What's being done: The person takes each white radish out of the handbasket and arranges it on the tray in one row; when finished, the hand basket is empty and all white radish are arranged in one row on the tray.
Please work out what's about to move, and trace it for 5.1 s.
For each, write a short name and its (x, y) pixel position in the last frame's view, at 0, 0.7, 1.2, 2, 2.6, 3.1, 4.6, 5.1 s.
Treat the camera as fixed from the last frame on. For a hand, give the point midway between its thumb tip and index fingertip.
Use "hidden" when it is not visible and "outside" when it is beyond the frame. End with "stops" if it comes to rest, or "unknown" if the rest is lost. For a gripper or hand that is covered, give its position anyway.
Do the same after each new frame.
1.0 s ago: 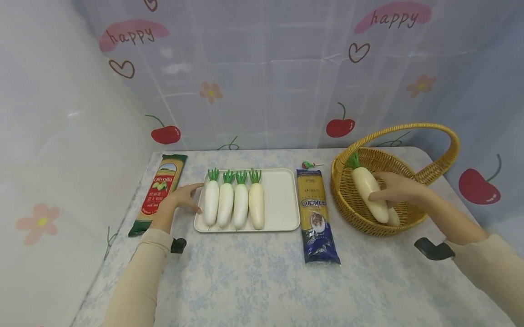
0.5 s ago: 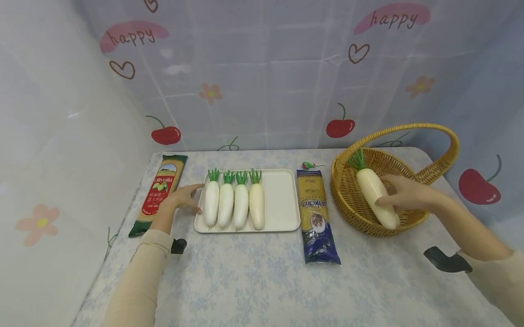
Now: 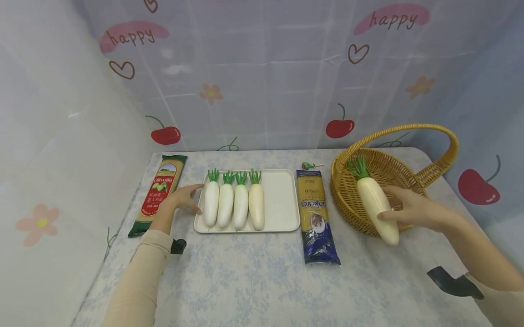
white radish with green top: (377, 207) (371, 224) (348, 229) (315, 208) (298, 201) (285, 202) (276, 206) (271, 206)
right hand: (378, 204) (374, 220) (352, 224) (320, 205) (300, 196) (288, 199) (280, 204) (277, 202)

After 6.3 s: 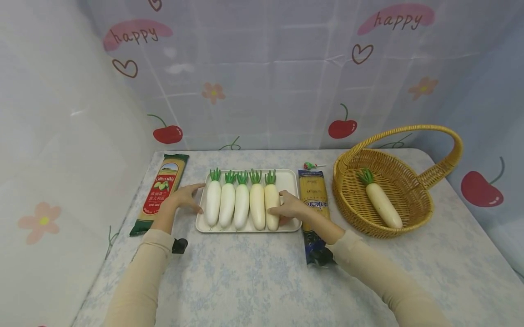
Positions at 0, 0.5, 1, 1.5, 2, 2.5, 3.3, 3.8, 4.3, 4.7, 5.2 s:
right hand: (276, 203) (280, 201) (293, 201) (329, 200) (368, 188) (380, 185) (381, 195) (380, 194) unknown

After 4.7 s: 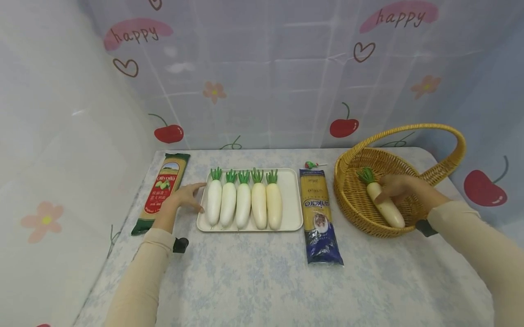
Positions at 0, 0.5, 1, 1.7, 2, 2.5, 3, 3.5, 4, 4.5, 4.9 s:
white radish with green top: (385, 203) (387, 198) (399, 186) (401, 198) (403, 208) (395, 226) (374, 236) (343, 231) (319, 216) (306, 204) (299, 199)
right hand: (379, 194) (381, 187) (392, 173) (398, 184) (401, 193) (391, 211) (367, 221) (338, 216) (319, 201) (309, 190) (301, 186)

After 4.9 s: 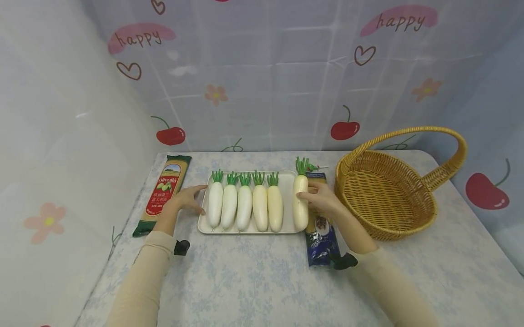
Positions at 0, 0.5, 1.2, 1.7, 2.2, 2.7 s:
white radish with green top: (300, 201) (295, 202) (291, 203) stops
right hand: (302, 188) (296, 190) (293, 192) (294, 193) (293, 190) (290, 198)

